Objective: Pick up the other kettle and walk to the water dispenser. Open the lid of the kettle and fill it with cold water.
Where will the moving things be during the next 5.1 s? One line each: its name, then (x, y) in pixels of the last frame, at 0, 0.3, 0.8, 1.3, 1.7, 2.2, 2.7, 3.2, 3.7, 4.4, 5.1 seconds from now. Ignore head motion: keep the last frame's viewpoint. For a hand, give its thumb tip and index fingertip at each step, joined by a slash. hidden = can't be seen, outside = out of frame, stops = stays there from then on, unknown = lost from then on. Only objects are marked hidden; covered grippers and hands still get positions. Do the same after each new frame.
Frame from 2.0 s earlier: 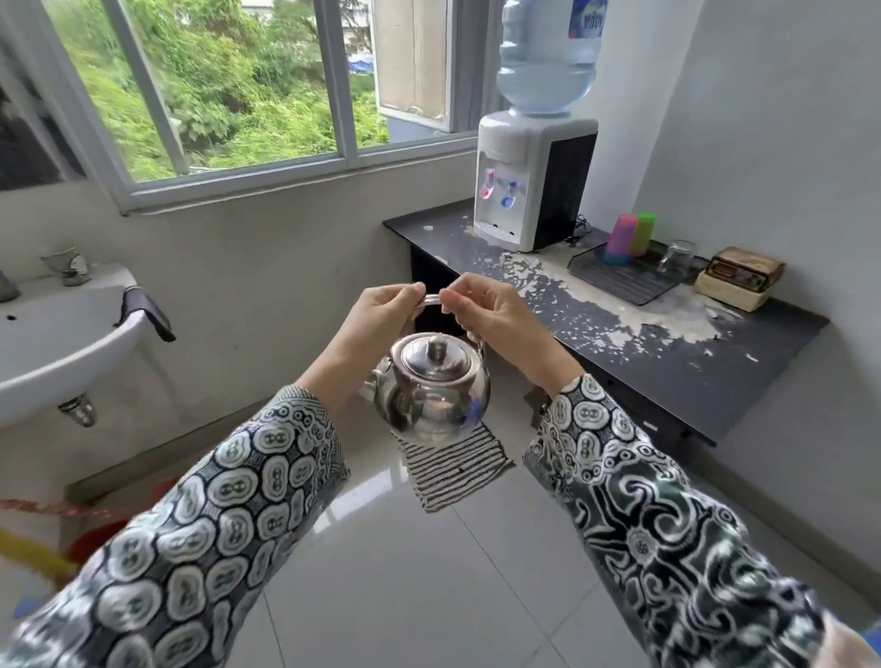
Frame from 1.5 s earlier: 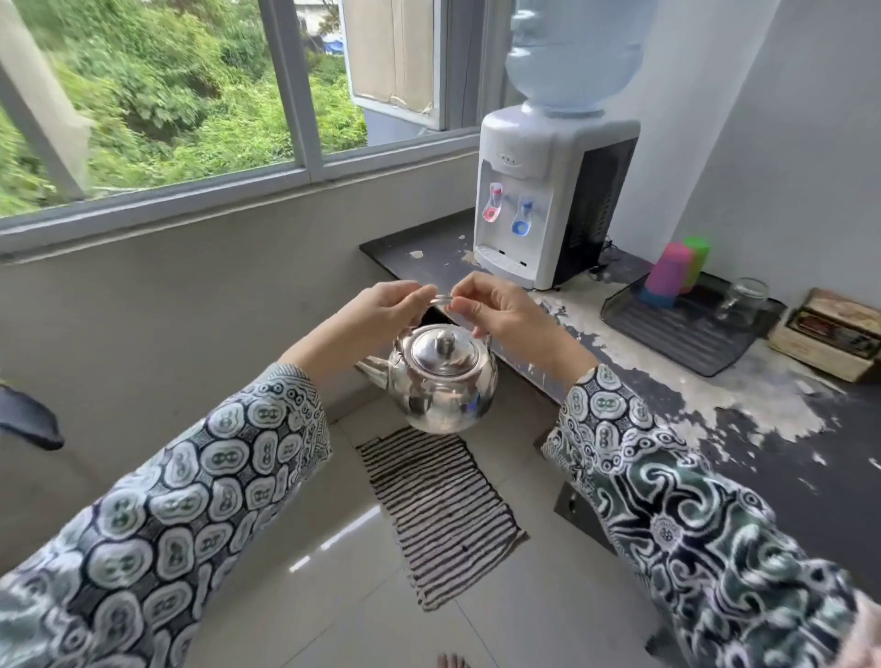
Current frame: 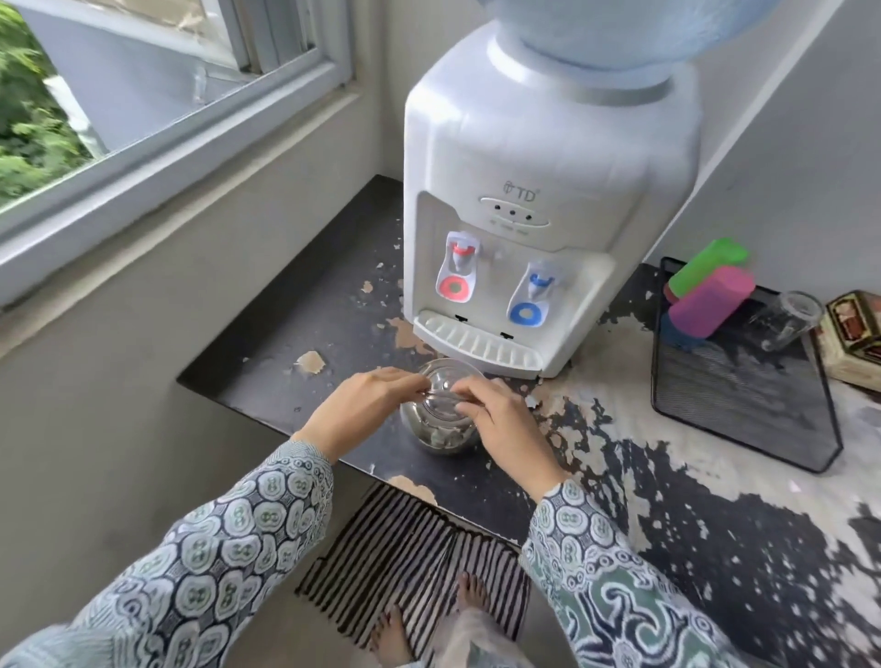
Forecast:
stainless steel kettle: (443, 410) (446, 406) (446, 407) (447, 414) (449, 414) (449, 414) (450, 407) (451, 409) (452, 405) (509, 370) (513, 354)
round steel kettle lid: (446, 388) (450, 389) (450, 389) (448, 384) (448, 384) (451, 382) (514, 378) (527, 447) stops
left hand: (417, 401)/(426, 392) (406, 444)/(428, 415) (434, 425)/(436, 388) (457, 408)/(430, 353) (462, 412)/(432, 351) (463, 415)/(430, 351) (464, 416)/(432, 356) (463, 414)/(434, 356) (462, 456)/(446, 361) (505, 410)/(503, 322) (507, 392)/(498, 307)
right hand: (461, 406)/(449, 397) (452, 442)/(452, 437) (446, 433)/(454, 422) (437, 386)/(453, 380) (438, 371)/(451, 381) (446, 365)/(459, 388) (515, 373)/(520, 396) (519, 443)/(539, 433) (471, 399)/(484, 388) (541, 354)/(547, 354) (542, 341)/(554, 329)

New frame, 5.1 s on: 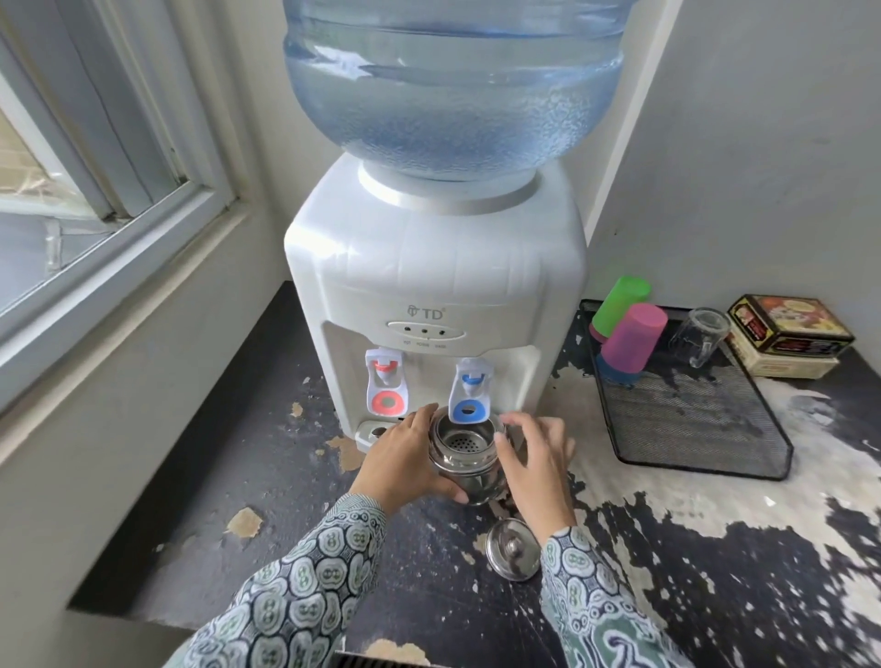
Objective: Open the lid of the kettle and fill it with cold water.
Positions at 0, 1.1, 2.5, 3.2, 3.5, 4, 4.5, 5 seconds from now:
blue dispenser tap lever: (469, 406) (469, 406) (469, 406) (469, 406) (469, 406) (469, 406) (489, 404) (479, 421)
right hand: (491, 435)/(500, 417) (504, 444)/(504, 425) (492, 447)/(500, 427) (495, 449)/(501, 426) (494, 449)/(501, 427) (508, 433)/(506, 427) (508, 380)/(513, 419) (491, 418)/(499, 436)

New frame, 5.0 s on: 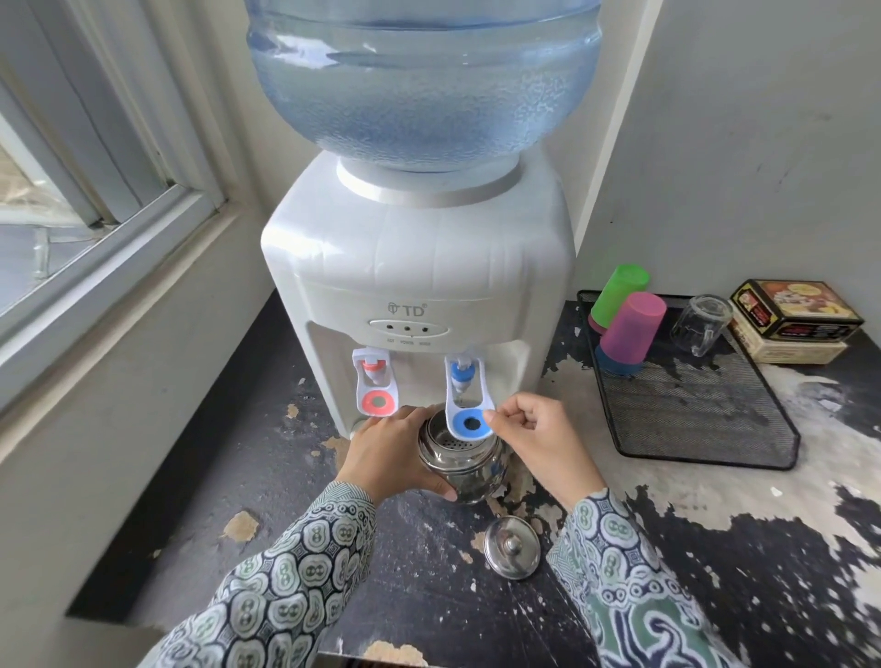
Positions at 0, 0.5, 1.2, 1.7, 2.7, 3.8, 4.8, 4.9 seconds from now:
stainless steel kettle: (461, 456) (458, 456) (435, 491) (418, 521) stops
round steel kettle lid: (512, 547) (512, 547) (512, 547) (512, 547) (442, 468) (411, 503) (414, 513) (413, 511)
left hand: (462, 502)/(438, 406) (458, 501)/(436, 404) (434, 565)/(407, 456) (418, 591)/(387, 483) (418, 588)/(388, 481) (419, 587)/(391, 480) (395, 498)/(389, 481) (394, 502)/(390, 480)
right hand: (481, 415)/(490, 433) (483, 413)/(491, 420) (462, 493)/(475, 475) (452, 519)/(458, 501) (435, 481)/(446, 459) (410, 529)/(406, 493) (430, 503)/(424, 484) (433, 502)/(427, 484)

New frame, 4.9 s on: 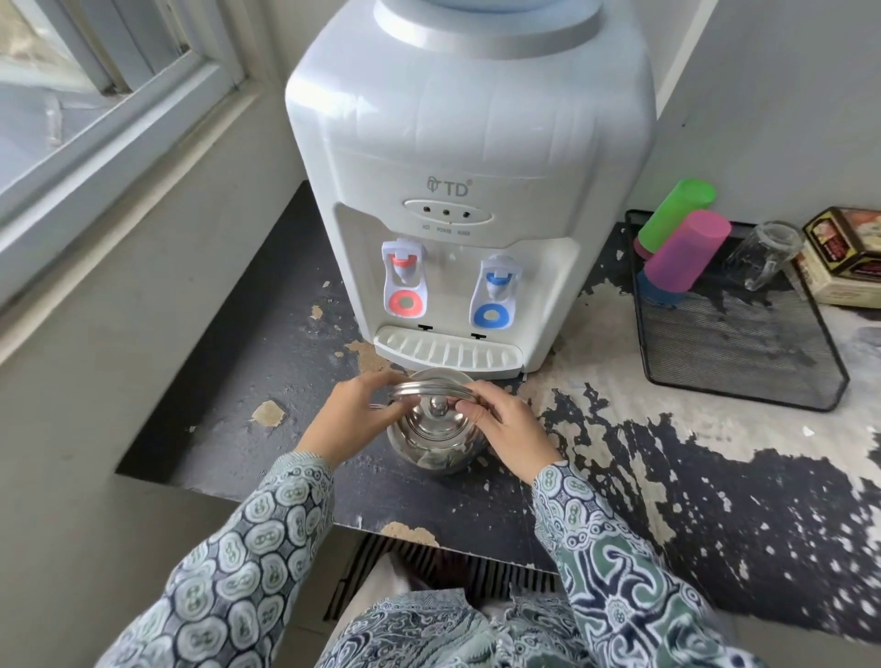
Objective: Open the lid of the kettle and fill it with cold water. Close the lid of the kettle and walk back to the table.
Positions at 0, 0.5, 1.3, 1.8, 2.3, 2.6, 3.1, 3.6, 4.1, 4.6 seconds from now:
stainless steel kettle: (436, 426) (435, 426) outside hidden hidden hidden hidden hidden hidden hidden
round steel kettle lid: (436, 409) (437, 412) outside hidden hidden hidden hidden hidden hidden hidden
left hand: (418, 401)/(414, 381) (413, 384)/(418, 403) outside/(801, 657) unknown
right hand: (457, 405)/(451, 388) (458, 393)/(451, 400) outside unknown

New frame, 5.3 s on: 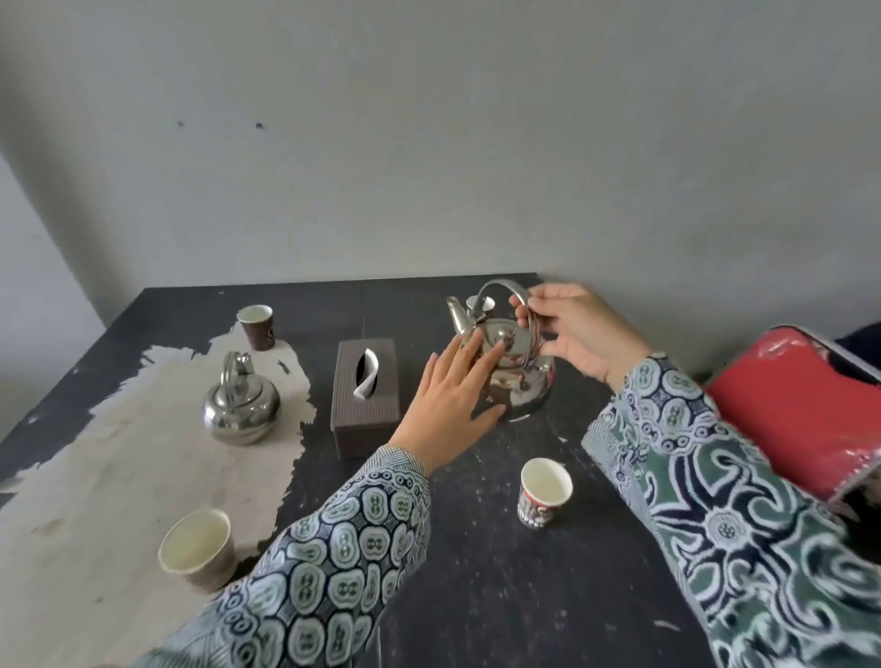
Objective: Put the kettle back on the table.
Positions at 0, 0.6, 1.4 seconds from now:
stainless steel kettle: (505, 366) (505, 395) (504, 378)
round steel kettle lid: (504, 342) (502, 385) (503, 365)
left hand: (500, 405)/(500, 340) (498, 444)/(506, 402) (487, 417)/(504, 379)
right hand: (527, 308)/(512, 312) (513, 372)/(504, 368) (511, 359)/(510, 356)

